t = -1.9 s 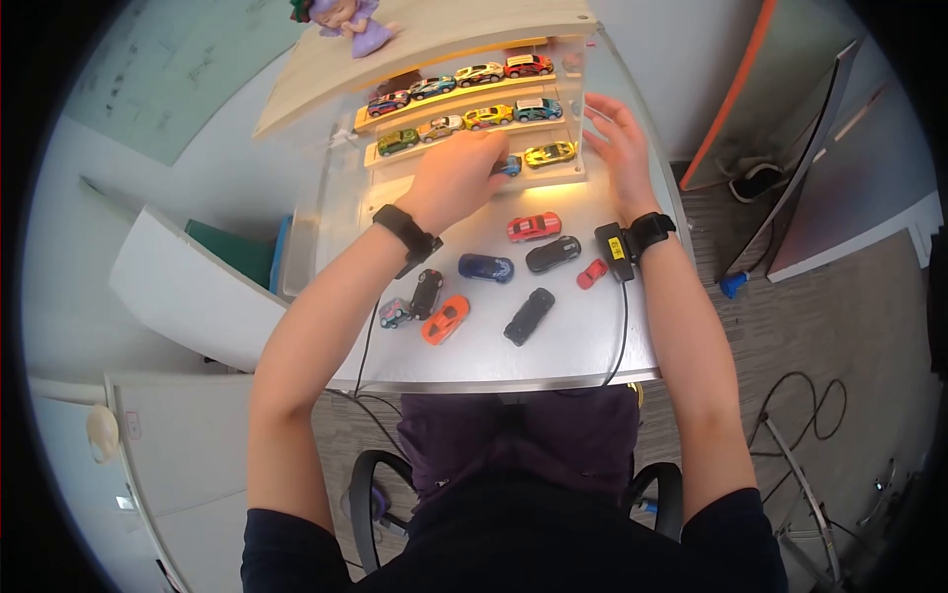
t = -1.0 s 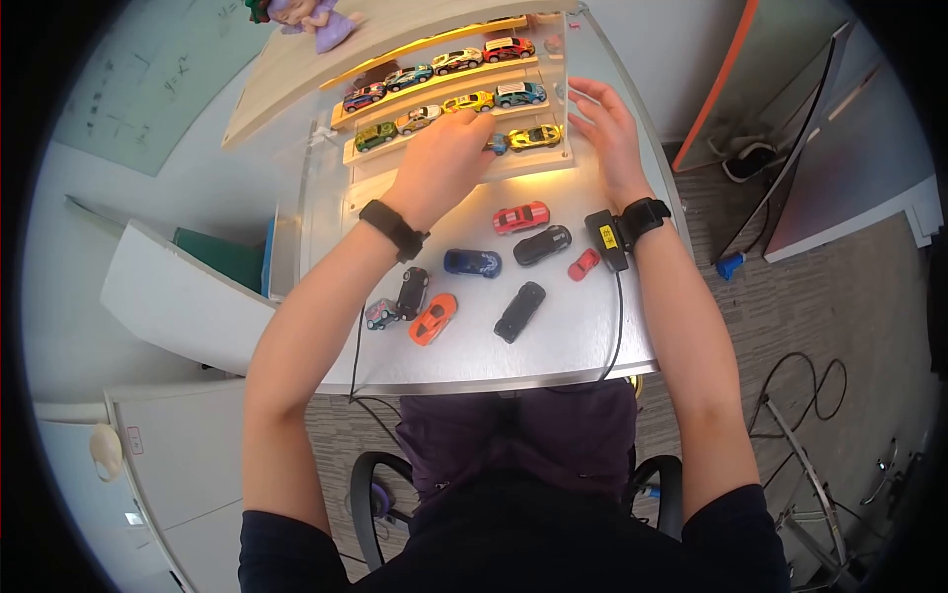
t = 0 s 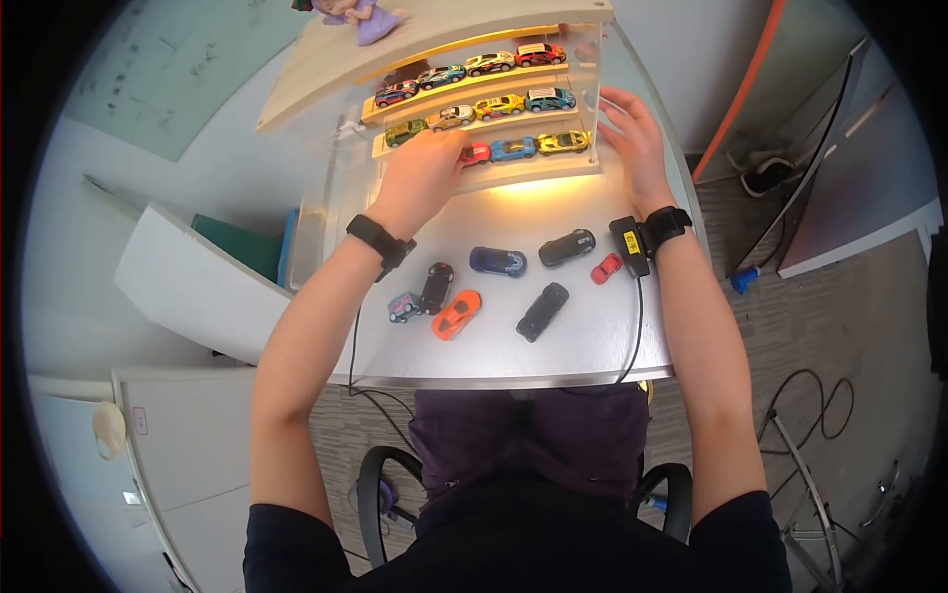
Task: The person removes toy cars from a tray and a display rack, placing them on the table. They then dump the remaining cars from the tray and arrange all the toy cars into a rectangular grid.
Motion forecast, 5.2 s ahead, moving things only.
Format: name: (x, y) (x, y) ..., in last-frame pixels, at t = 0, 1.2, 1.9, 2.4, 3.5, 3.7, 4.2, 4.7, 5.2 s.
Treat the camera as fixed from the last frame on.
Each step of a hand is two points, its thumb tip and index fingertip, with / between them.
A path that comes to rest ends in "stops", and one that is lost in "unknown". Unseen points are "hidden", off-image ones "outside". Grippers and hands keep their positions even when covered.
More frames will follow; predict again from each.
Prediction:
dark blue toy car: (498, 261) (434, 191) (420, 169) stops
white, yellow and red toy rally car: (436, 288) (436, 288) (436, 288) (436, 288) (436, 288) (436, 288) (436, 288) (437, 268) (476, 247)
left hand: (457, 162)/(461, 149) (429, 202)/(432, 181) (407, 173)/(416, 160) (495, 215)/(497, 196) (399, 184)/(381, 176) (402, 191)/(380, 185) (406, 240)/(397, 220) (427, 297)/(435, 269) (469, 224)/(473, 232)
right hand: (610, 105)/(597, 88) (611, 107)/(598, 89) (611, 106)/(597, 88) (609, 106)/(597, 88) (610, 107)/(597, 92) (609, 107)/(597, 92) (616, 105)/(603, 89) (623, 191)/(625, 185) (489, 264)/(492, 230)

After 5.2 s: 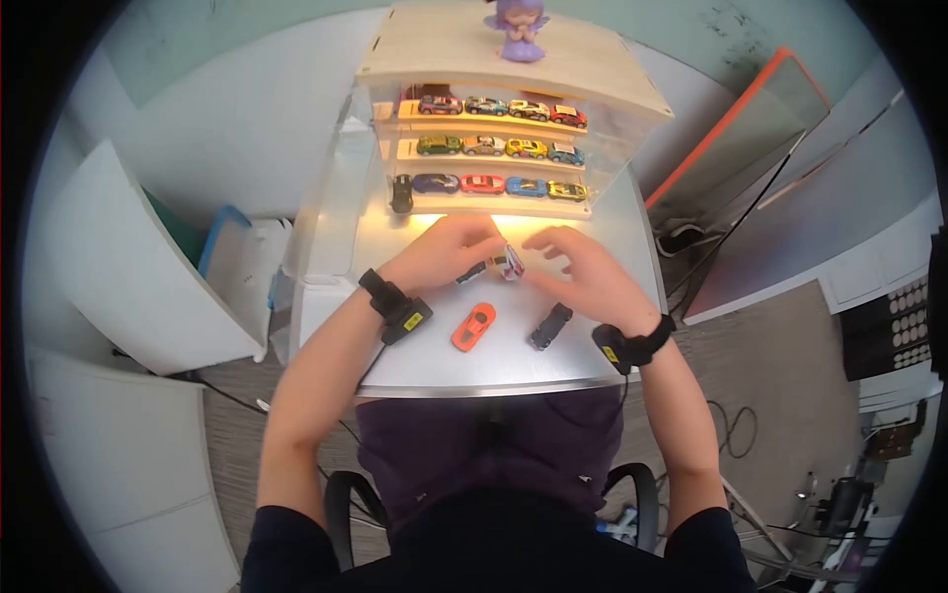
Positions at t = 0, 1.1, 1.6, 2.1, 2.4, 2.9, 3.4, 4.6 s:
white, yellow and red toy rally car: (507, 262) (529, 267) (501, 243) (567, 285) (524, 240) (554, 266) (497, 227) (565, 279)
left hand: (499, 242)/(497, 250) (465, 252)/(453, 244) (471, 240)/(455, 228) (467, 238)/(453, 232) (473, 242)/(464, 233) stops
right hand: (532, 276)/(532, 249) (526, 275)/(530, 256) (493, 250)/(497, 232) (559, 300)/(564, 281) (515, 255)/(519, 236) (550, 281)/(553, 260) (494, 246)/(502, 227) (554, 289)/(561, 270)

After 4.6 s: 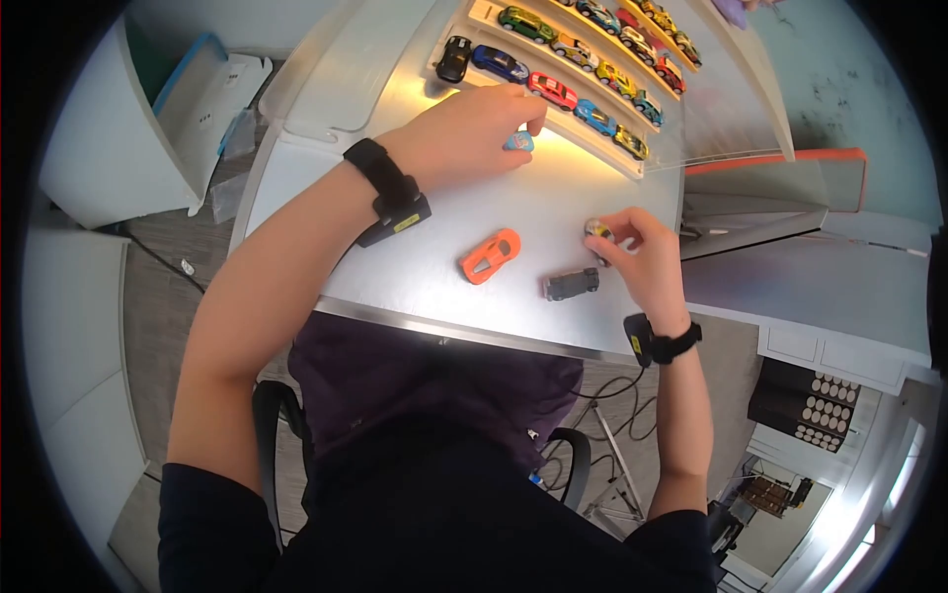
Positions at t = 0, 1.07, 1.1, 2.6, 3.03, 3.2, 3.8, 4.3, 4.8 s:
white, yellow and red toy rally car: (600, 236) (594, 228) (597, 236) (560, 192) (560, 189) (559, 188) stops
left hand: (520, 148)/(524, 129) (522, 151)/(524, 129) (523, 151)/(525, 129) (531, 200)/(566, 189) (532, 199)/(568, 190) (530, 199)/(566, 189) (526, 201)/(558, 182) stops
right hand: (588, 242)/(603, 225) (576, 235)/(597, 222) (581, 245)/(601, 231) (584, 401)/(592, 402) (528, 408)/(542, 412) (510, 417)/(540, 418) (520, 407)/(550, 410) (514, 402)/(549, 403) (511, 401)/(544, 405)

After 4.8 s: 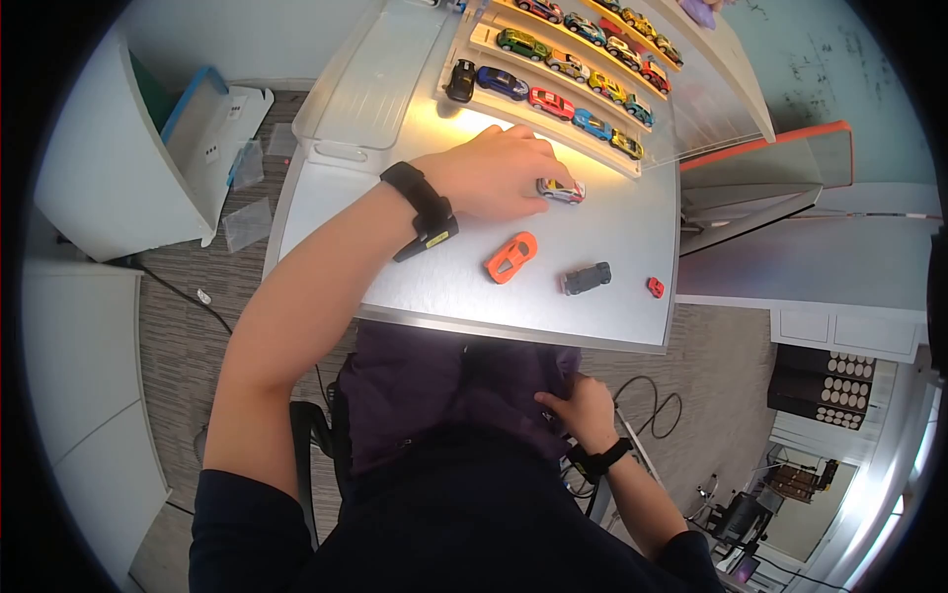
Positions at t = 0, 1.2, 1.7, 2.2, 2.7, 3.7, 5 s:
white, yellow and red toy rally car: (560, 190) (563, 189) (558, 184) (554, 181) (614, 221) (575, 189) (560, 175)
left hand: (536, 208)/(564, 186) (536, 207)/(567, 186) (531, 186)/(560, 178) (525, 168)/(544, 147) (521, 165)/(533, 145) stops
right hand: (537, 398)/(568, 400) (539, 401)/(576, 403) (628, 295)/(635, 301) (565, 194)/(571, 177) (618, 229)/(625, 218) (583, 200)/(578, 180) (570, 186)/(569, 169)

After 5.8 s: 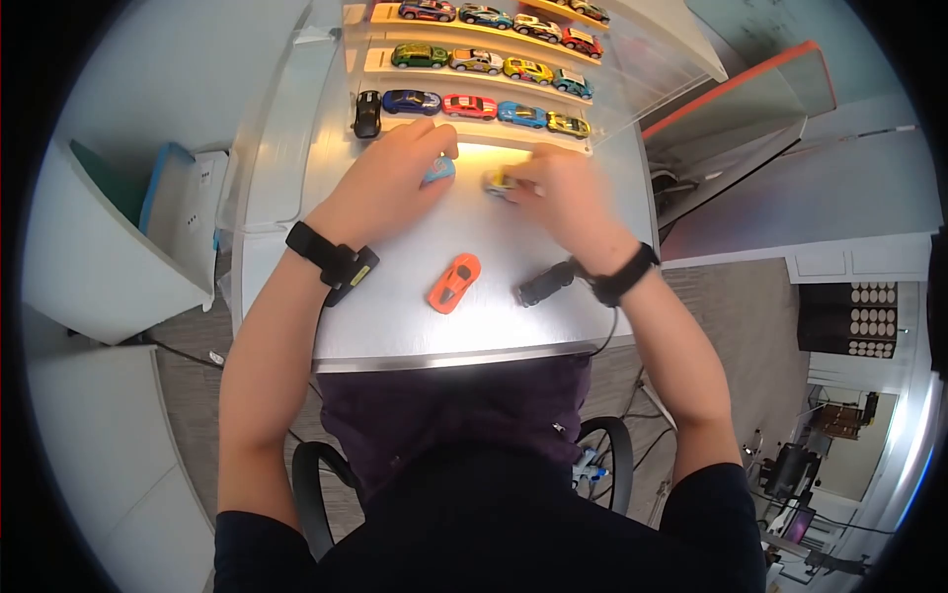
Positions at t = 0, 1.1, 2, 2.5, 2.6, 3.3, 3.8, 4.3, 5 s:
small pale blue toy vehicle: (440, 170) (440, 170) (488, 149) (492, 156) (499, 172) (479, 169) (511, 193) (400, 232) (418, 224)
white, yellow and red toy rally car: (507, 185) (503, 185) (521, 168) (509, 166) (528, 145) (542, 168) (537, 193) (555, 221) (522, 194)
left hand: (442, 179)/(443, 158) (441, 182)/(442, 158) (483, 149)/(479, 125) (488, 157)/(487, 135) (493, 171)/(491, 149) (484, 177)/(485, 159) (507, 202)/(507, 183) (407, 244)/(399, 226) (418, 236)/(415, 216)
right hand: (517, 196)/(514, 179) (514, 197)/(511, 185) (525, 180)/(526, 134) (513, 176)/(515, 129) (526, 165)/(529, 121) (540, 182)/(541, 144) (538, 203)/(539, 185) (554, 235)/(550, 215) (521, 207)/(520, 187)

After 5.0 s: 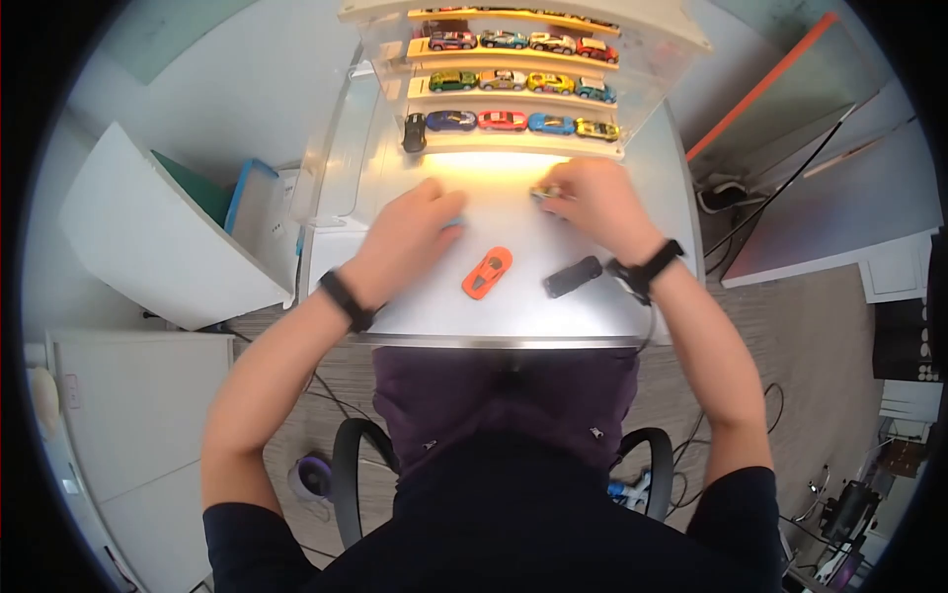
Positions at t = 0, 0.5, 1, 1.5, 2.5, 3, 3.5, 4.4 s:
small pale blue toy vehicle: (455, 221) (378, 272) (385, 268) (410, 255) (375, 273) (503, 196) (388, 263) (425, 237)
white, yellow and red toy rally car: (550, 194) (600, 234) (613, 241) (583, 228) (608, 242) (524, 183) (584, 227) (550, 211)
left hand: (456, 232)/(451, 214) (380, 286)/(374, 270) (388, 287)/(381, 274) (410, 265)/(408, 248) (370, 285)/(376, 268) (495, 207)/(497, 192) (380, 280)/(386, 261) (418, 253)/(421, 235)
right hand: (549, 206)/(548, 188) (601, 248)/(597, 230) (608, 253)/(604, 237) (589, 240)/(583, 221) (611, 254)/(602, 240) (516, 184)/(522, 177) (589, 237)/(578, 219) (553, 221)/(545, 205)

